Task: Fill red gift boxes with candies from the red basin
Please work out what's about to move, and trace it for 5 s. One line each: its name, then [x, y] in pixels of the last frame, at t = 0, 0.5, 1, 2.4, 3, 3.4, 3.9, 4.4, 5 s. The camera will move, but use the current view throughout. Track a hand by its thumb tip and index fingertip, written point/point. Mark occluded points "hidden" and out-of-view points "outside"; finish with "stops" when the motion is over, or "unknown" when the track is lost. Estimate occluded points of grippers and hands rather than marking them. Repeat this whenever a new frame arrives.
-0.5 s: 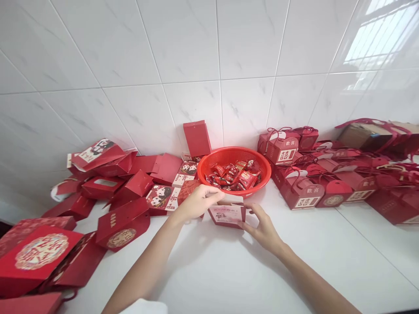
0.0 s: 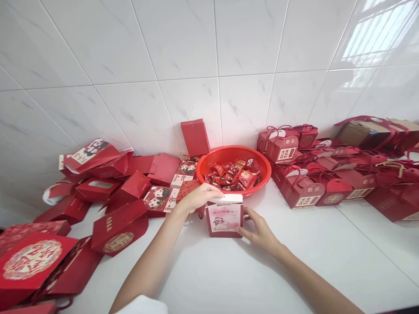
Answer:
red gift box with pink illustrated front: [225, 218] [224, 214] [236, 217] [231, 221] stops
bunch of red and yellow wrapped candies: hidden hidden hidden [253, 176] [246, 170] [242, 160] [246, 154] [252, 153] [252, 152]
left hand: [224, 195]/[221, 201] [234, 174]/[234, 178] [245, 189]/[250, 187] [250, 178]/[248, 181] [245, 180]/[248, 171] [245, 164]/[246, 154] [243, 153]/[241, 148] [240, 177]/[243, 177] [239, 177]/[239, 171]
right hand: [235, 226]/[235, 214] [244, 216]/[238, 208] [254, 207]/[242, 200] [258, 203]/[252, 204] [249, 166]/[247, 163] [245, 160]/[244, 156] [243, 159]/[245, 151] [250, 155]/[252, 152] [250, 155]/[252, 152]

